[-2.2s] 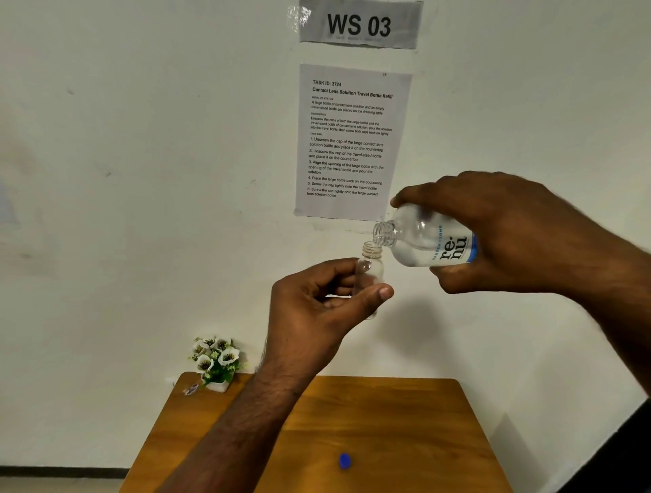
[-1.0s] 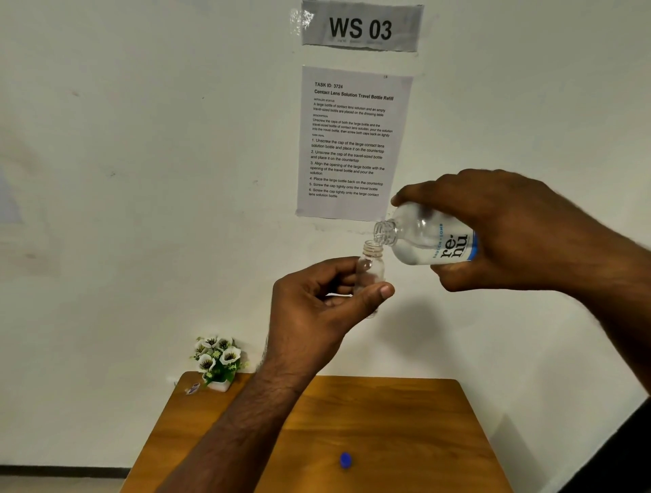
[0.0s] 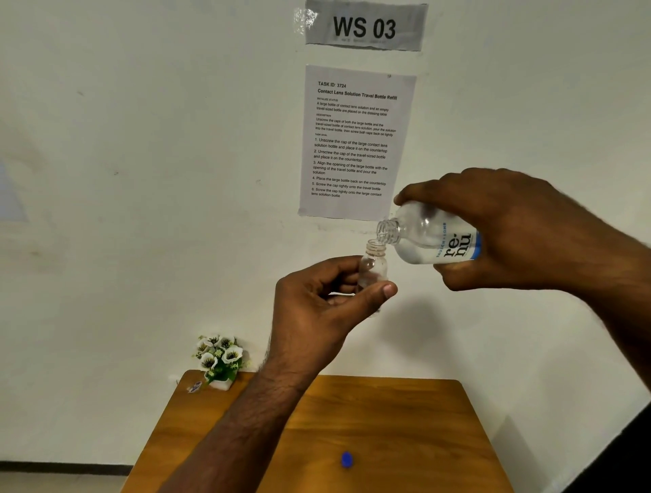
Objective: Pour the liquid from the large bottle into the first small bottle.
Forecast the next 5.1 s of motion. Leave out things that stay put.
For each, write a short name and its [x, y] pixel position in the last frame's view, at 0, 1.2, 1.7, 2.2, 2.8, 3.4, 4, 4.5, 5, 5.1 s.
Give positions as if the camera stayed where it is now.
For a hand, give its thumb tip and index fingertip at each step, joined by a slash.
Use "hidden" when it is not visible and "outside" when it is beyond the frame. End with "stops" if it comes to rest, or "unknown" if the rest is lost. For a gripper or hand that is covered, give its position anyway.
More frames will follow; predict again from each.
large clear Renu solution bottle: [432, 233] [433, 230] [434, 230] [434, 230] [435, 229] [434, 229] [419, 255] [381, 354] [325, 449] [315, 457]
small clear travel bottle: [373, 270] [373, 268] [373, 268] [373, 268] [372, 268] [372, 267] [364, 276] [328, 344] [260, 475] outside
left hand: [383, 287]/[373, 265] [384, 284]/[374, 260] [385, 283]/[375, 259] [385, 283]/[373, 259] [383, 284]/[373, 258] [382, 282]/[372, 256] [376, 291]/[365, 267] [338, 358]/[329, 330] [267, 492]/[262, 466] outside/[252, 487]
right hand: [448, 274]/[401, 203] [446, 272]/[400, 199] [449, 273]/[401, 200] [448, 272]/[402, 199] [448, 271]/[403, 198] [447, 271]/[401, 199] [421, 300]/[397, 225] [357, 372]/[374, 310] [307, 468]/[325, 417] [299, 480]/[316, 428]

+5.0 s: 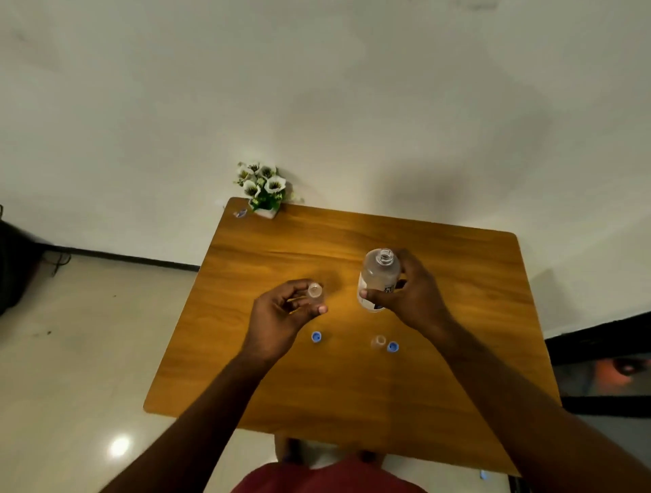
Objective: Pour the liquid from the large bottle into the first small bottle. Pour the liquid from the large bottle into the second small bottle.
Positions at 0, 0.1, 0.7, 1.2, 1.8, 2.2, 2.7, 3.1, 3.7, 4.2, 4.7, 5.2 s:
large clear Renu solution bottle: [378, 280] [366, 284] [340, 301] [339, 300] [339, 301] [339, 301] [339, 301] [339, 301] [339, 301] [376, 288] [494, 202] outside
small clear travel bottle: [314, 293] [303, 306] [293, 329] [295, 331] [296, 331] [296, 331] [296, 331] [296, 331] [296, 331] [296, 331] hidden hidden
small clear travel bottle: [378, 342] [378, 342] [378, 342] [378, 342] [378, 342] [378, 342] [378, 342] [367, 345] [327, 360] [343, 344] [410, 216] [566, 35]
left hand: [322, 307]/[316, 286] [310, 318]/[305, 299] [297, 334]/[296, 323] [297, 340]/[296, 325] [292, 361]/[275, 335] [349, 372]/[339, 348] [385, 351]/[378, 328] [374, 355]/[369, 336] [335, 367]/[328, 349] [351, 354]/[347, 336] [424, 229]/[415, 216] [610, 53]/[569, 33]
right hand: [360, 293]/[380, 252] [350, 300]/[369, 260] [330, 318]/[346, 283] [329, 317]/[346, 282] [341, 318]/[357, 276] [399, 316]/[399, 296] [419, 329]/[416, 313] [401, 323]/[400, 306] [327, 318]/[342, 285] [361, 301]/[378, 269] [467, 211]/[506, 157] [615, 99]/outside

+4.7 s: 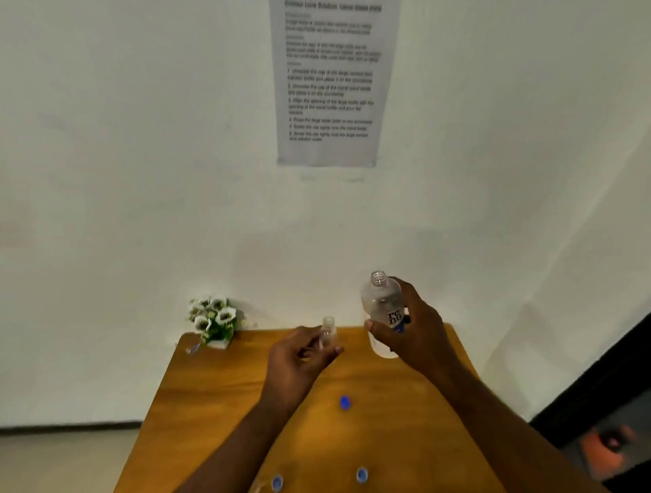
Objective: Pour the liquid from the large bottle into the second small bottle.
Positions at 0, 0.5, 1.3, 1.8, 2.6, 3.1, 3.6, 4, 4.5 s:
large clear Renu solution bottle: [384, 313] [409, 223] [412, 207] [406, 201] [405, 200] stops
small clear travel bottle: [328, 334] [359, 228] [354, 226] [347, 228] stops
left hand: [338, 344]/[333, 333] [377, 238]/[365, 224] [373, 234]/[359, 220] [364, 235]/[352, 220] [362, 239]/[349, 224] stops
right hand: [365, 324]/[384, 279] [391, 258]/[409, 180] [404, 248]/[407, 161] [408, 243]/[393, 158] [415, 237]/[388, 157] [417, 236]/[388, 156] [421, 233]/[388, 155] stops

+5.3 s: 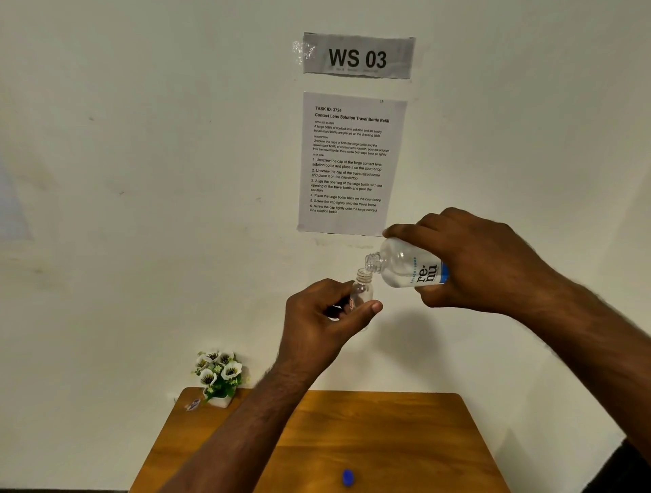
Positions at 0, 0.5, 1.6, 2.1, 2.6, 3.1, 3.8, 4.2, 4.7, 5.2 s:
large clear Renu solution bottle: [410, 263] [410, 263] [408, 261] [406, 262] [407, 263] [408, 263] [401, 284] [393, 345] [364, 447] [335, 483]
small clear travel bottle: [361, 293] [361, 293] [360, 291] [359, 292] [359, 293] [360, 293] [356, 302] [349, 338] [329, 478] outside
left hand: [374, 299]/[363, 289] [374, 297]/[364, 287] [373, 299]/[362, 286] [370, 299]/[361, 287] [371, 300]/[362, 286] [372, 300]/[364, 286] [367, 308]/[360, 294] [360, 346]/[356, 331] outside/[332, 469] outside
right hand: [425, 291]/[392, 231] [425, 291]/[391, 230] [424, 287]/[390, 230] [423, 288]/[389, 230] [424, 289]/[390, 231] [424, 289]/[390, 231] [401, 316]/[392, 253] [376, 375]/[386, 315] [346, 469]/[366, 413] outside/[337, 456]

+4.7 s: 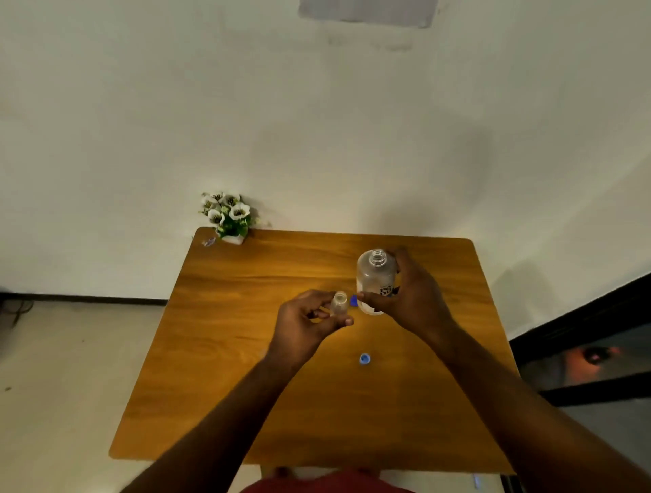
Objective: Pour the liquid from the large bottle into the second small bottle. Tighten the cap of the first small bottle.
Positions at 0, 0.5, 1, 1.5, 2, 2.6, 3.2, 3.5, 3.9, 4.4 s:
large clear Renu solution bottle: [375, 282] [343, 303] [336, 310] [330, 307] [326, 301] stops
small clear travel bottle: [339, 305] [332, 355] stops
left hand: [349, 318]/[341, 298] [338, 366]/[336, 347] [337, 366]/[335, 351] [337, 365]/[334, 352] [339, 365]/[335, 350] [337, 369]/[328, 345] [296, 389]/[287, 364] [268, 380]/[257, 368] [266, 368]/[256, 342] [268, 357]/[268, 343]
right hand: [356, 298]/[380, 252] [332, 324]/[347, 286] [327, 330]/[338, 296] [322, 328]/[331, 294] [319, 322]/[329, 288] [326, 329]/[342, 288] [319, 341]/[327, 324] [281, 353]/[284, 335] [285, 362]/[287, 344] [282, 356]/[286, 345]

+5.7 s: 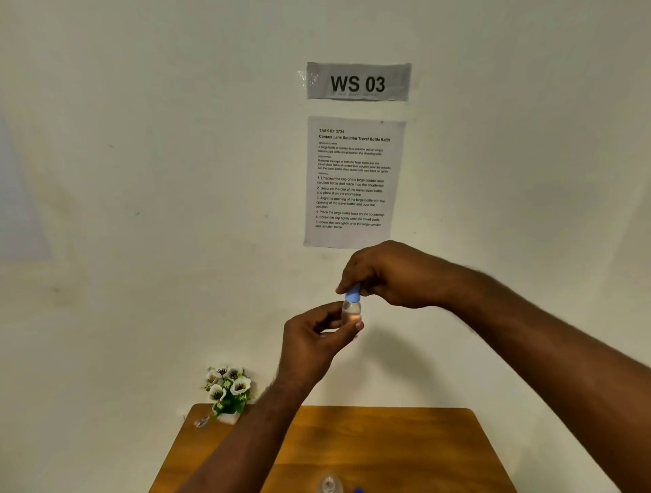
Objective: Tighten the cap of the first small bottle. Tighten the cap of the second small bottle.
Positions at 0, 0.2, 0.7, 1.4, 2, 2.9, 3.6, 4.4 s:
small clear travel bottle: [352, 316] [356, 315] [355, 309] [361, 306] [332, 353] outside outside outside
small light blue cap: [353, 294] [356, 291] [355, 284] [362, 284] [332, 334] outside outside outside
left hand: [358, 323]/[351, 303] [362, 322]/[356, 300] [362, 314]/[358, 293] [366, 315]/[360, 293] [338, 365]/[333, 343] outside outside outside
right hand: [367, 289]/[338, 289] [355, 293]/[351, 290] [351, 283]/[346, 278] [364, 283]/[347, 276] [344, 340]/[319, 316] outside outside outside

